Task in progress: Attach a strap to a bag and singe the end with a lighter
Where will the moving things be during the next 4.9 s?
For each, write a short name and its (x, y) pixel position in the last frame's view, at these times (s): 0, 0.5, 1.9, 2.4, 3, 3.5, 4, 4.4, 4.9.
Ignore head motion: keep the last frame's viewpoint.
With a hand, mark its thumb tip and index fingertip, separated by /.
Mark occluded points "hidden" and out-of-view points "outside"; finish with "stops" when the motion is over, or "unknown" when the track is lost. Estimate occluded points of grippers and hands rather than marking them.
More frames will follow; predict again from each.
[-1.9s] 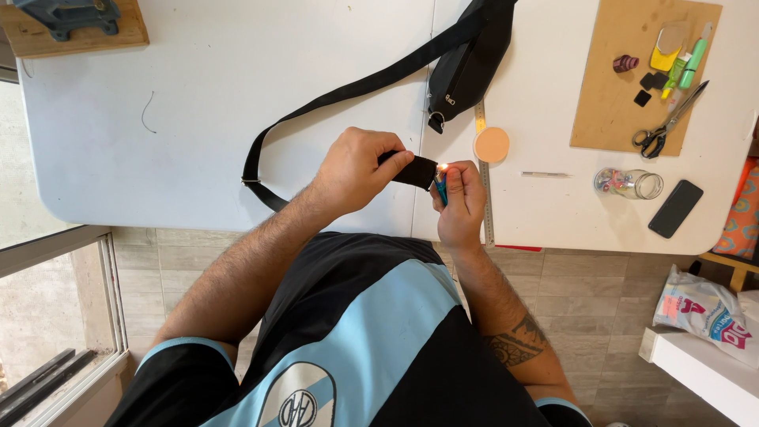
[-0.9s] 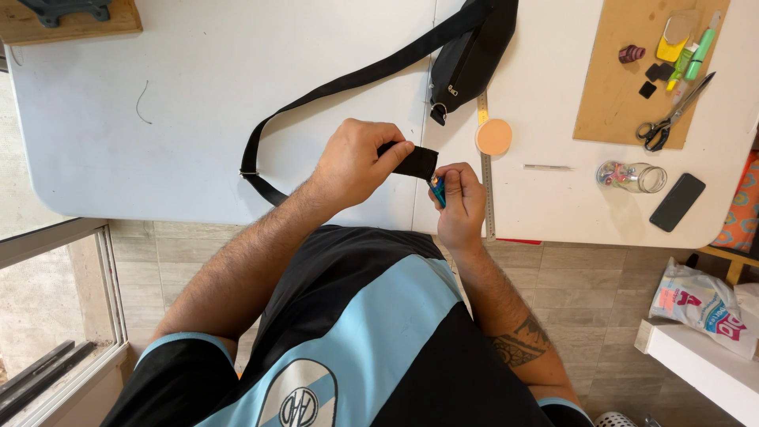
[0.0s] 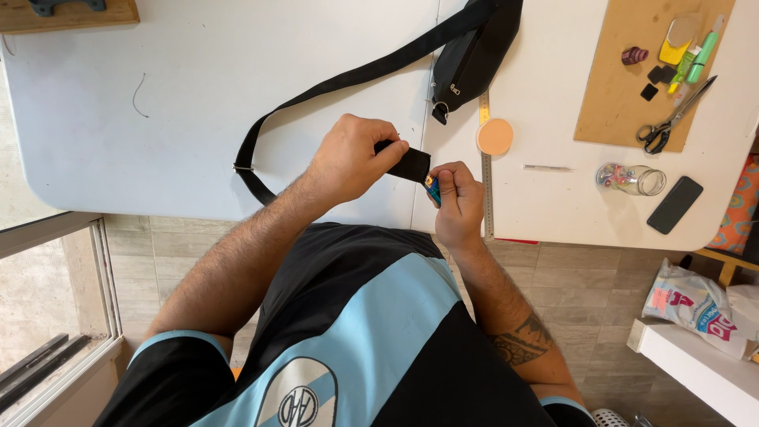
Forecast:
blue lighter: (434, 191) (439, 186) (430, 198) (438, 189) (439, 184) (430, 197) (471, 198) (458, 188) hidden
black webbing strap: (294, 100) (295, 101) (292, 103) (292, 102) (290, 102) (289, 102) (332, 56) (324, 105) (311, 122)
left hand: (399, 141)/(397, 154) (401, 151)/(399, 162) (396, 148)/(392, 161) (397, 152)/(395, 164) (401, 159)/(394, 170) (397, 152)/(392, 164) (405, 193)/(407, 206) (388, 124)/(394, 127) (385, 173)/(385, 159)
right hand: (448, 166)/(429, 178) (452, 159)/(432, 170) (442, 174)/(424, 189) (450, 166)/(431, 178) (449, 158)/(431, 172) (439, 172)/(424, 185) (479, 194)/(475, 195) (445, 181)/(450, 172) (466, 169)/(466, 163)

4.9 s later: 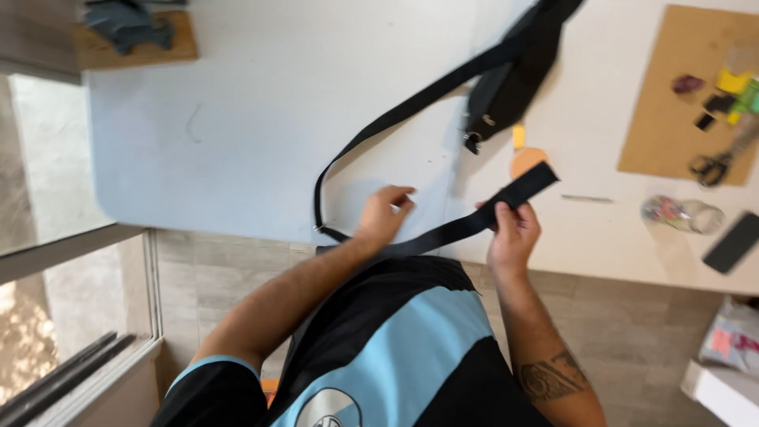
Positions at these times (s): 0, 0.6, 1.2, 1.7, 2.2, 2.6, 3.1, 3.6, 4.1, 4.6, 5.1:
black webbing strap: (350, 147) (400, 127) (398, 126) (396, 126) (397, 124) (397, 123) (392, 125) (395, 118) (395, 115) (386, 121) (378, 122)
black zippered bag: (514, 77) (514, 77) (523, 76) (521, 79) (521, 82) (523, 81) (525, 81) (531, 78) (529, 81) (520, 85) (521, 83)
left hand: (418, 199)/(419, 184) (459, 143)/(462, 139) (474, 141)/(477, 141) (477, 140)/(482, 141) (477, 140)/(481, 140) (466, 130)/(464, 126) (490, 134)/(475, 121) (498, 140)/(489, 100) (498, 138)/(501, 120) (493, 147)/(491, 131) (490, 151)/(492, 136)
right hand: (502, 199)/(501, 194) (494, 196)/(484, 197) (482, 181)/(476, 194) (484, 173)/(481, 187) (489, 169)/(485, 182) (483, 163)/(477, 174) (482, 161)/(475, 171) (486, 156)/(478, 166) (486, 146)/(480, 135) (474, 156)/(473, 157) (481, 149)/(484, 153)

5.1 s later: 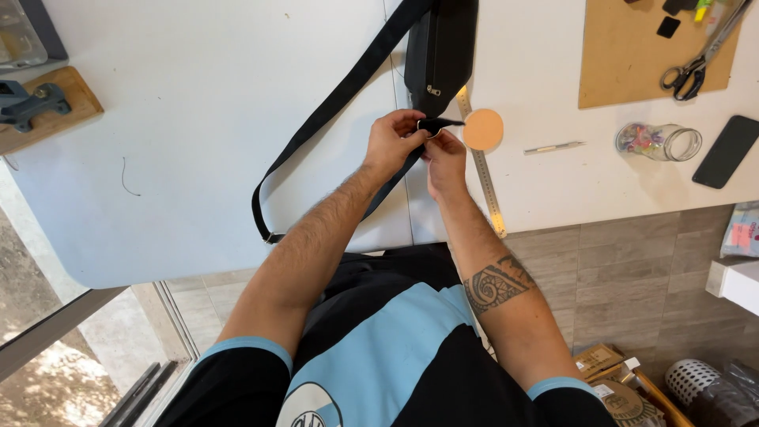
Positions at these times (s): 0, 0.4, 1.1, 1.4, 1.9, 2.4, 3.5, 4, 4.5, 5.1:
black webbing strap: (301, 138) (299, 142) (283, 139) (263, 160) (303, 122) (333, 158) (228, 95) (230, 97) (234, 102) (248, 105)
black zippered bag: (441, 47) (437, 45) (406, 95) stops
left hand: (428, 134)/(426, 116) (425, 138)/(426, 112) (384, 166)/(374, 127) (318, 208)/(291, 220) (312, 200)/(294, 189) (333, 204)/(296, 162) (265, 183)/(300, 162) (261, 182)/(292, 171) (264, 186)/(295, 184) (302, 196)/(300, 175)
right hand: (420, 132)/(424, 136) (430, 141)/(445, 123) (503, 90)/(516, 82) (386, 169)/(383, 169) (336, 207)/(330, 220) (390, 142)/(359, 124) (326, 185)/(321, 181) (302, 178)/(302, 183) (297, 193)/(302, 182) (306, 190)/(311, 190)

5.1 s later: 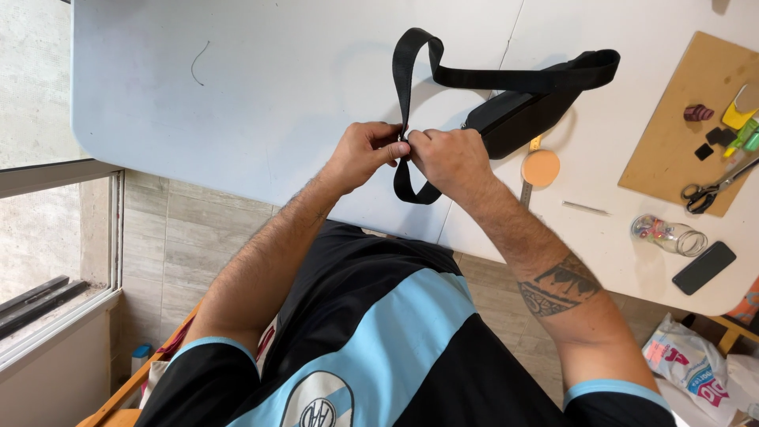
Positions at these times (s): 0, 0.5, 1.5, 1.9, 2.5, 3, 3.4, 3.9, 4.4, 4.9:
black webbing strap: (409, 47) (411, 57) (399, 78) (429, 67) (444, 62) (434, 62) (433, 67) (435, 62) (418, 55) (401, 58)
left hand: (411, 148)/(408, 131) (409, 151)/(408, 152) (403, 169)/(407, 186) (408, 153)/(423, 167) (425, 152)/(435, 139) (421, 154)/(427, 138) (421, 151)/(428, 138) (420, 139)/(429, 127) (410, 137)/(424, 125) (419, 131)/(413, 150)
right hand: (413, 146)/(418, 148) (414, 147)/(420, 148) (414, 175)/(409, 169) (412, 167)/(411, 170) (427, 152)/(425, 154) (427, 149)/(421, 155) (427, 149)/(421, 154) (418, 168)/(432, 186) (423, 187)/(426, 175) (418, 185)/(417, 187)

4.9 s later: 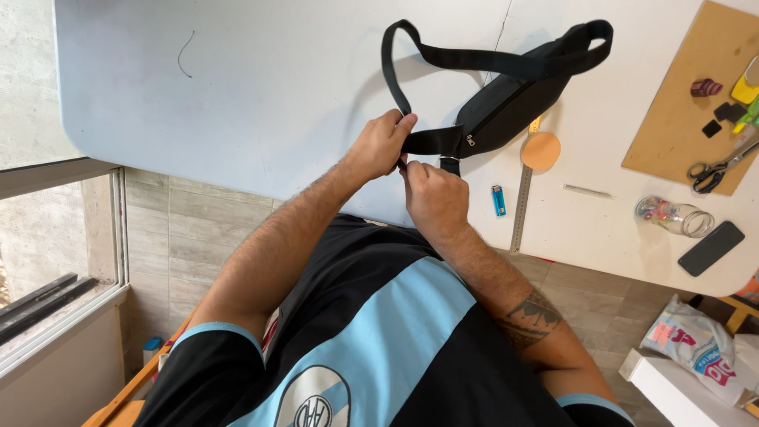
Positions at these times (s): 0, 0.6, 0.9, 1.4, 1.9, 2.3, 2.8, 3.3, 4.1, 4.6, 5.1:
black webbing strap: (390, 39) (388, 65) (396, 73) (394, 73) (403, 62) (413, 66) (417, 69) (416, 67) (451, 58) (450, 60) (431, 72)
left hand: (412, 116)/(407, 136) (383, 126)/(393, 159) (394, 153)/(403, 156) (410, 163)/(411, 150) (412, 142)/(404, 131) (423, 155)/(417, 140) (419, 149)/(422, 138) (427, 157)/(424, 138) (437, 139)/(433, 117) (432, 142)/(440, 124) (417, 145)/(424, 163)
right hand: (412, 172)/(412, 175) (391, 201)/(407, 174) (409, 162)/(416, 156) (413, 155)/(410, 155) (415, 146)/(416, 149) (416, 150)/(416, 151) (420, 145)/(416, 146) (429, 142)/(426, 144) (430, 128)/(433, 134) (427, 131)/(428, 139) (421, 142)/(422, 141)

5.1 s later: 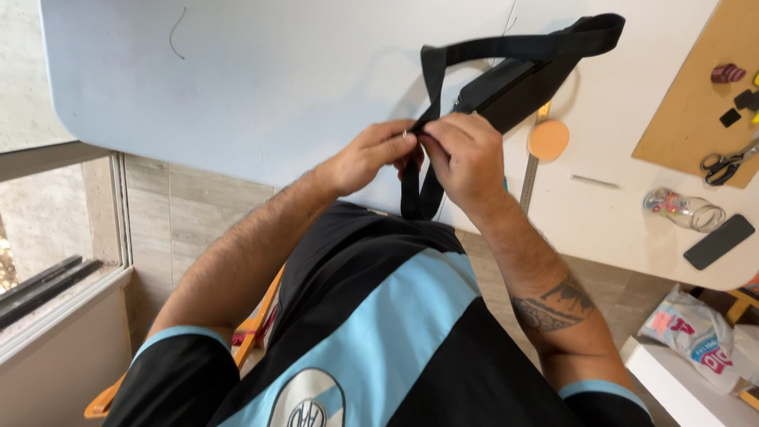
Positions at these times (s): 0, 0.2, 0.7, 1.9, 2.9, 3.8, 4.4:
black webbing strap: (434, 63) (426, 70) (414, 59) (396, 44) (405, 73) (405, 72) (419, 73)
left hand: (418, 140)/(425, 158) (419, 147)/(422, 165) (397, 124)/(422, 127) (393, 140)/(425, 136) (405, 142)/(425, 159) (396, 135)/(394, 174) (407, 153)/(401, 191)
right hand: (422, 137)/(423, 136) (421, 136)/(419, 142) (397, 171)/(426, 155) (424, 178)/(435, 168) (409, 165)/(421, 170) (385, 169)/(401, 169) (417, 210)/(427, 216)

